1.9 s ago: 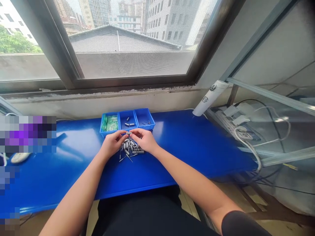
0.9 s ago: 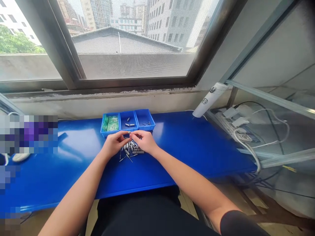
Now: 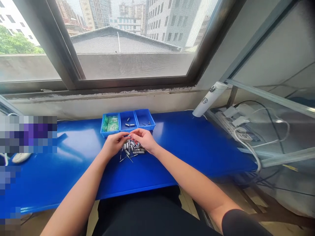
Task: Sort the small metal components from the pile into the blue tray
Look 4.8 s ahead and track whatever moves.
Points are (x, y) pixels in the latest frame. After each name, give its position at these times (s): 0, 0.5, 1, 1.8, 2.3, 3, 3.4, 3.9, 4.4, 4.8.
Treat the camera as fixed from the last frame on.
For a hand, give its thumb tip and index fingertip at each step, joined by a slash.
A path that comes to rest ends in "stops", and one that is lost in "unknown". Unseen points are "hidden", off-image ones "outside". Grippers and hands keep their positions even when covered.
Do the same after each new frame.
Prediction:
small silver metal cylinder: (129, 134) (131, 133) (128, 125) stops
small silver metal cylinder: hidden hidden hidden hidden hidden hidden hidden (137, 136) (132, 137) (130, 134)
left hand: (129, 138)/(129, 135) (126, 135)/(127, 130) (125, 136)/(125, 128) (124, 136)/(125, 128) (123, 135)/(125, 128) (123, 135)/(125, 128) (123, 135)/(125, 128) (124, 136)/(126, 128) (131, 141)/(132, 136) (130, 140)/(131, 134)
right hand: (130, 135)/(131, 135) (131, 134)/(131, 132) (132, 132)/(131, 126) (131, 143)/(128, 141) (137, 141)/(132, 139) (137, 141)/(132, 138) (137, 142)/(131, 139) (136, 139)/(130, 134) (132, 135)/(131, 132) (131, 136)/(132, 131)

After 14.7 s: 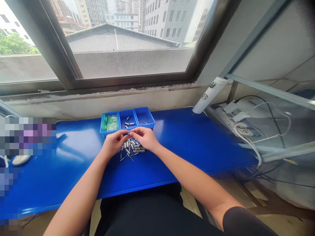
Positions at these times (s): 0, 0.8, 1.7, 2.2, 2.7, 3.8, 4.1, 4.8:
right hand: (130, 134)/(130, 133) (129, 135)/(129, 133) (129, 135)/(129, 133) (128, 136)/(129, 134) (129, 135)/(130, 134) (130, 135)/(129, 131) (130, 134)/(132, 134) (134, 128)/(135, 128)

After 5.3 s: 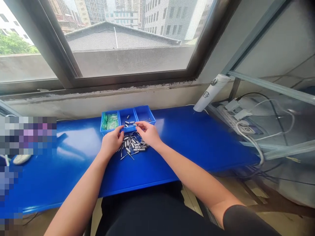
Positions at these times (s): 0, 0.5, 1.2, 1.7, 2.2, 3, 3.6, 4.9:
left hand: (123, 132)/(124, 126) (123, 133)/(124, 127) (123, 133)/(124, 127) (123, 133)/(124, 127) (126, 135)/(128, 134) (126, 135)/(128, 134) (126, 135)/(128, 134) (130, 136)/(129, 133)
right hand: (136, 128)/(135, 125) (135, 127)/(132, 125) (135, 131)/(132, 123) (135, 131)/(132, 127) (132, 141)/(128, 140) (133, 139)/(128, 139) (134, 140)/(129, 138) (131, 134)/(131, 131)

